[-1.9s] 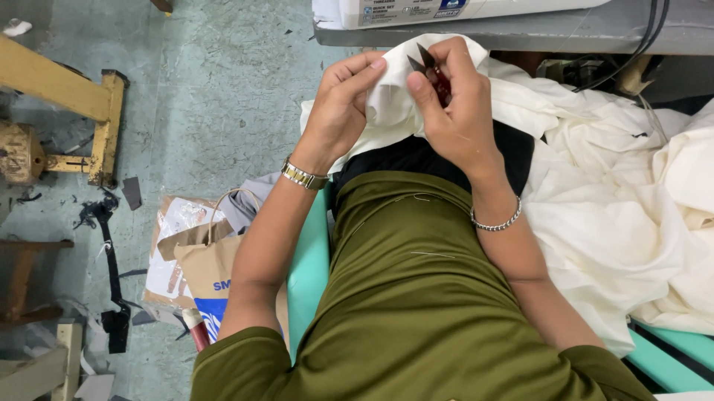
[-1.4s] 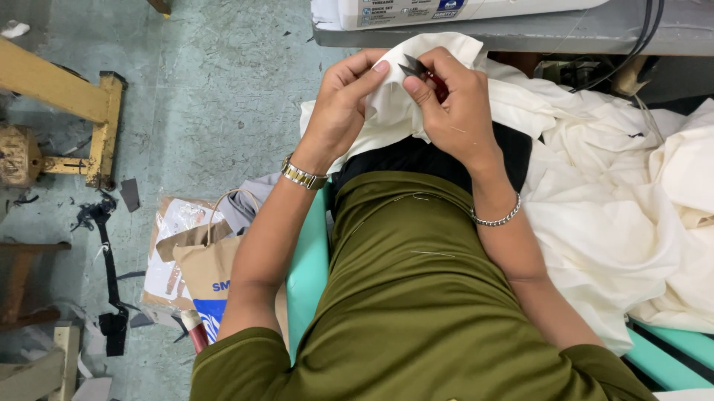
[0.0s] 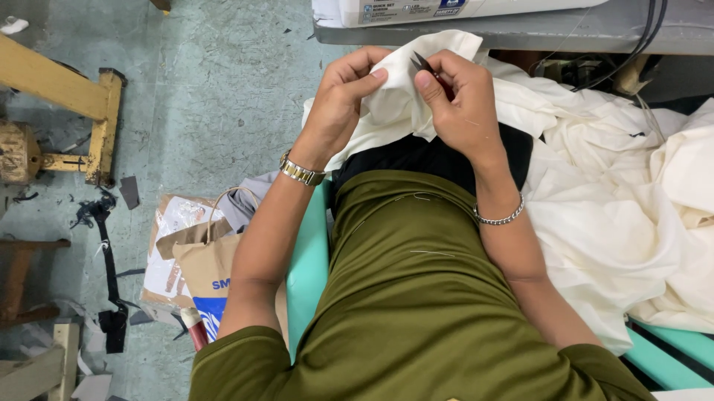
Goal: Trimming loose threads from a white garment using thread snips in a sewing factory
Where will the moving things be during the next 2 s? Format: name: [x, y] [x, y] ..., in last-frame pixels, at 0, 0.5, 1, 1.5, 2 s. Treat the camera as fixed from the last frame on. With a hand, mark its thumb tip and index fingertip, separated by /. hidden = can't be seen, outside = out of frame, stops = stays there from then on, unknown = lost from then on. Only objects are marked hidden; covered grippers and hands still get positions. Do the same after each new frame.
white garment: [398, 100] [398, 101] [411, 97] [423, 92] [397, 103]
red thread snips with black blades: [430, 71] [429, 72] [458, 64] [512, 61] [425, 79]
right hand: [415, 70]/[422, 87] [411, 71]/[421, 86] [436, 62]/[445, 72] [531, 46]/[509, 43] [411, 80]/[428, 83]

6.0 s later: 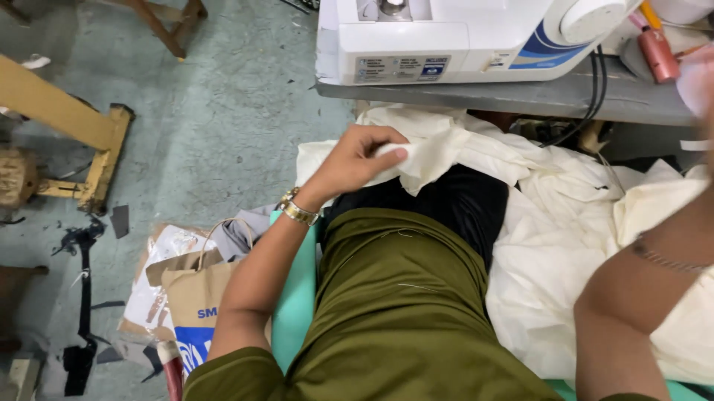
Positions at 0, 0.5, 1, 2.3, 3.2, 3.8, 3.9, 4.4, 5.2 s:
white garment: [435, 150] [457, 155] [426, 151] [414, 166] [410, 167] [424, 165] [431, 163] [438, 157] [413, 165]
red thread snips with black blades: hidden [635, 145] [598, 149] [481, 137] [471, 153] [539, 180] [554, 186] [650, 224] [468, 133]
left hand: [407, 150]/[409, 156] [395, 163]/[356, 161] [402, 161]/[390, 138] [406, 96]/[403, 107] [389, 86]/[387, 108] [397, 89]/[391, 109] [400, 89]/[421, 100] [427, 119]/[421, 109] [428, 124]/[416, 126]
right hand: [684, 65]/[680, 62] [574, 132]/[596, 151] [536, 138]/[545, 99] [436, 130]/[444, 117] [438, 135]/[449, 149] [618, 286]/[580, 338] [622, 310]/[584, 357] [557, 281]/[561, 279] [448, 124]/[455, 132]

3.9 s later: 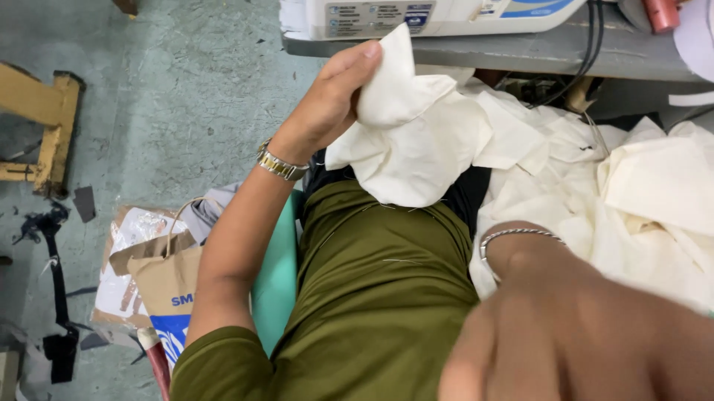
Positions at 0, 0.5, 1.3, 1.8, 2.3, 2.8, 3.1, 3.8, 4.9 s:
white garment: [415, 136] [423, 128] [396, 139] [395, 138] [384, 140] [384, 139] [389, 138] [385, 141] [378, 146]
red thread snips with black blades: [553, 158] [661, 199] [456, 100] [460, 99] [434, 110] [432, 109] [447, 108] [430, 115] [418, 118]
left hand: [377, 50]/[401, 62] [409, 85]/[402, 73] [410, 91]/[398, 93] [409, 91]/[404, 90] [404, 80]/[365, 96] [407, 86]/[368, 100] [401, 78]/[351, 94] [400, 73]/[346, 92] [403, 78]/[345, 94]
right hand: [652, 322]/[602, 373] [557, 265]/[559, 261] [433, 90]/[442, 99] [445, 91]/[444, 101] [413, 109]/[419, 111] [414, 104]/[421, 111] [428, 101]/[431, 106] [409, 115]/[417, 111] [398, 115]/[409, 120]

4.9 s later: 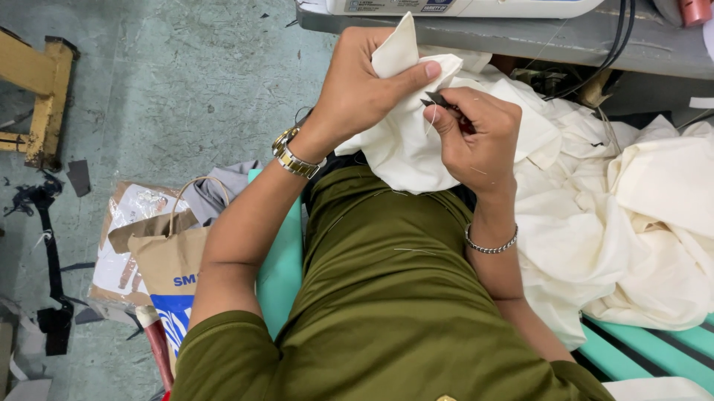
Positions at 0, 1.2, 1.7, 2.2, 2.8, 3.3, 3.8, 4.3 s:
white garment: [406, 136] [431, 122] [434, 119] [433, 119] [435, 121] [481, 105] [427, 110] [438, 122]
red thread snips with black blades: [450, 109] [517, 115] [541, 105] [560, 103] [495, 112] [651, 111] [504, 139] [521, 125]
left hand: [442, 64]/[378, 77] [431, 94]/[410, 104] [431, 92]/[415, 104] [426, 88]/[421, 98] [433, 103]/[393, 99] [407, 109]/[390, 127] [420, 67]/[427, 67] [437, 118]/[384, 99]
right hand: [430, 104]/[438, 111] [483, 88]/[499, 81] [519, 75]/[509, 90] [541, 75]/[531, 89] [467, 88]/[461, 101] [618, 70]/[608, 104] [453, 122]/[476, 91] [493, 92]/[489, 110]

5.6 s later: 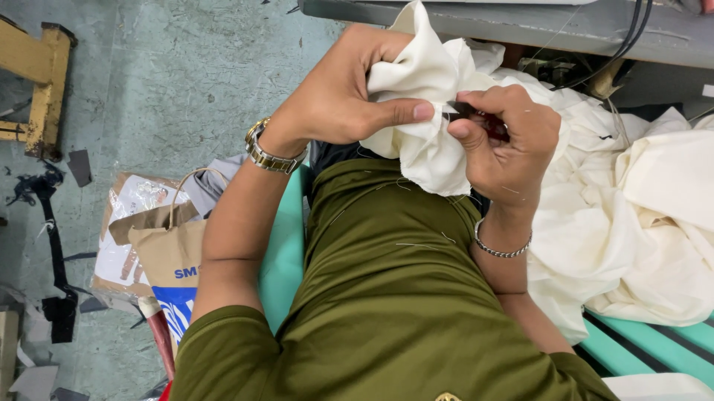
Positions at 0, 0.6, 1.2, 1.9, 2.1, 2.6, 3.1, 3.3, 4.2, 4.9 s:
white garment: [433, 117] [430, 118] [432, 120] [430, 125] [431, 125] [431, 128] [430, 131] [430, 131] [437, 124] [466, 111]
red thread snips with black blades: [477, 117] [476, 118] [487, 117] [483, 121] [490, 118] [479, 122] [476, 124] [476, 124] [493, 112] [589, 105]
left hand: [443, 110]/[413, 104] [443, 114]/[396, 104] [444, 114]/[403, 101] [447, 116]/[408, 97] [446, 113]/[412, 95] [447, 118]/[412, 98] [445, 124]/[407, 96] [444, 121]/[410, 95] [442, 122]/[412, 97] [412, 64]/[400, 64]
right hand: [454, 125]/[467, 104] [456, 123]/[465, 105] [462, 118]/[475, 105] [459, 119]/[474, 107] [467, 118]/[482, 107] [457, 120]/[470, 109] [453, 125]/[464, 110] [454, 124]/[463, 112] [467, 120]/[476, 92] [565, 86]/[551, 91]

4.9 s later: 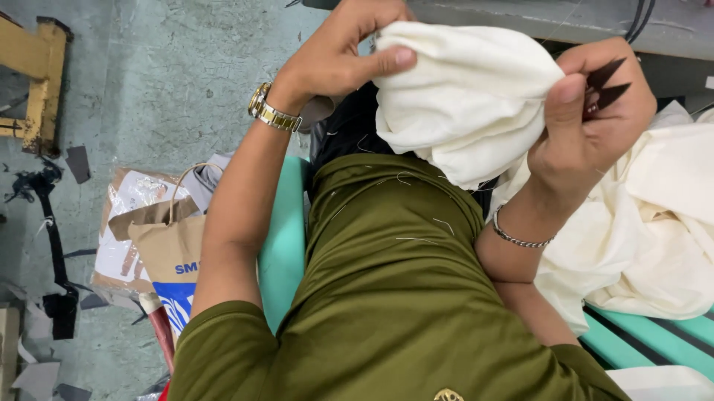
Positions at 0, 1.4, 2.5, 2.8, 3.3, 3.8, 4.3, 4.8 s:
white garment: [469, 102] [392, 186] [397, 180] [398, 180] [397, 175] [394, 175] stops
red thread snips with black blades: [595, 95] [475, 109] [502, 127] [490, 120] [507, 95] [478, 98] stops
left hand: [414, 54]/[401, 55] [425, 21]/[433, 6] [418, 53]/[410, 82] [431, 67]/[402, 97] [409, 38]/[392, 81] [396, 28]/[380, 74] [401, 31]/[387, 76] [402, 33]/[391, 78]
right hand: [571, 76]/[555, 82] [435, 93]/[436, 41] [451, 81]/[455, 79] [466, 84]/[462, 92] [504, 91]/[491, 72] [459, 97]/[472, 87] stops

